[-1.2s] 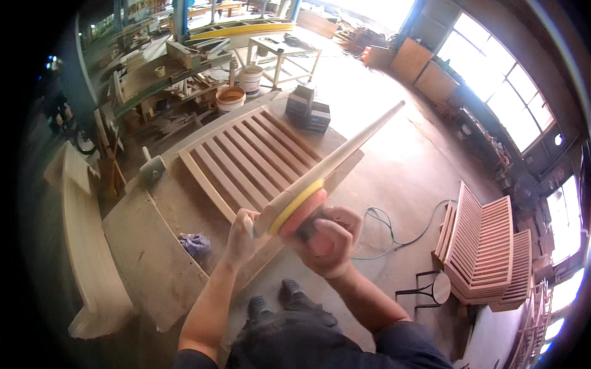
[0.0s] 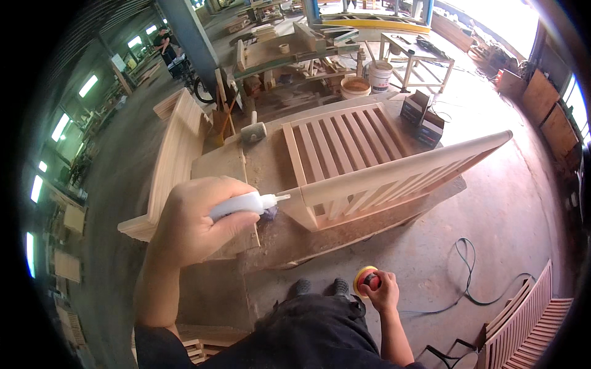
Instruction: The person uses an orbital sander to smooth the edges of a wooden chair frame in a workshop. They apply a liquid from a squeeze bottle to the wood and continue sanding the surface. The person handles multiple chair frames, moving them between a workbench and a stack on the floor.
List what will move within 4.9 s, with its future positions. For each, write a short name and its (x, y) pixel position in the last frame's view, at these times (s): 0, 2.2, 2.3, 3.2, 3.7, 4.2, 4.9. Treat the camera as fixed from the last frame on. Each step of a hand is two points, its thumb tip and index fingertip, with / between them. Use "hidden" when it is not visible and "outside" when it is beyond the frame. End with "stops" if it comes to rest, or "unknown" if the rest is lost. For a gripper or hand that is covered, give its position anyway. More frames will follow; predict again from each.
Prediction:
red and yellow orbital sander: (368, 281) (375, 288) (375, 287) (376, 288) (377, 289) (378, 289) (354, 245)
small white squeeze bottle: (242, 206) (266, 190) (266, 190) (280, 188) (268, 189) stops
left hand: (253, 219)/(250, 197) (266, 202)/(261, 187) (265, 203)/(261, 188) (266, 197)/(259, 187) (260, 202)/(252, 189) (260, 201)/(256, 186) (280, 209)/(279, 192)

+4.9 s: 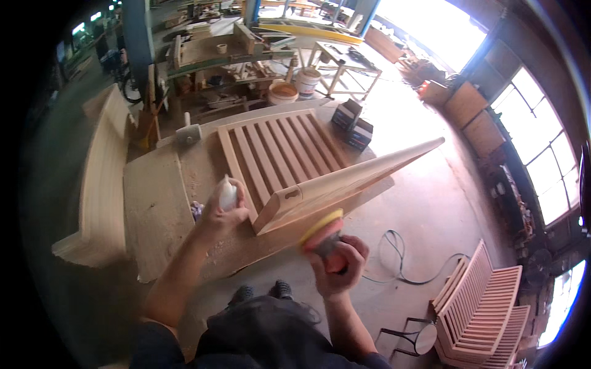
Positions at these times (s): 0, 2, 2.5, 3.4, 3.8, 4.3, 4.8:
red and yellow orbital sander: (326, 240) (313, 185) (312, 177) (303, 179) (305, 172) (309, 215) (304, 267)
small white squeeze bottle: (227, 195) (271, 217) (268, 213) (260, 213) (264, 211) (239, 217) (213, 223)
left hand: (243, 215)/(242, 197) (293, 222)/(277, 210) (293, 222)/(276, 209) (287, 220)/(271, 209) (288, 221)/(271, 207) (286, 227)/(276, 210) (230, 228)/(225, 219)
right hand: (307, 252)/(335, 244) (307, 200)/(321, 164) (281, 183)/(295, 168) (301, 197)/(315, 162) (278, 179)/(295, 169) (296, 237)/(301, 228) (298, 278)/(305, 260)

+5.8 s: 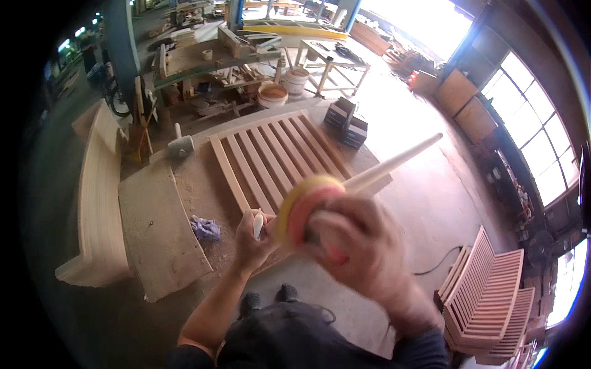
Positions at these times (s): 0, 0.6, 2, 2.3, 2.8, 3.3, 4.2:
red and yellow orbital sander: (314, 219) (302, 196) (313, 282) (352, 250) (328, 212) (339, 197) (287, 215)
small white squeeze bottle: (258, 225) (260, 223) (235, 222) (232, 230) (261, 233) (262, 233) (243, 232)
left hand: (285, 233)/(267, 221) (290, 232)/(268, 218) (276, 215)/(253, 205) (264, 236)/(248, 227) (292, 233)/(266, 227) (289, 232)/(268, 225) (272, 235)/(262, 212)
right hand: (309, 241)/(313, 223) (276, 194)/(286, 176) (308, 294)/(317, 276) (345, 269)/(363, 245) (340, 230)/(338, 216) (338, 218)/(339, 199) (281, 239)/(287, 222)

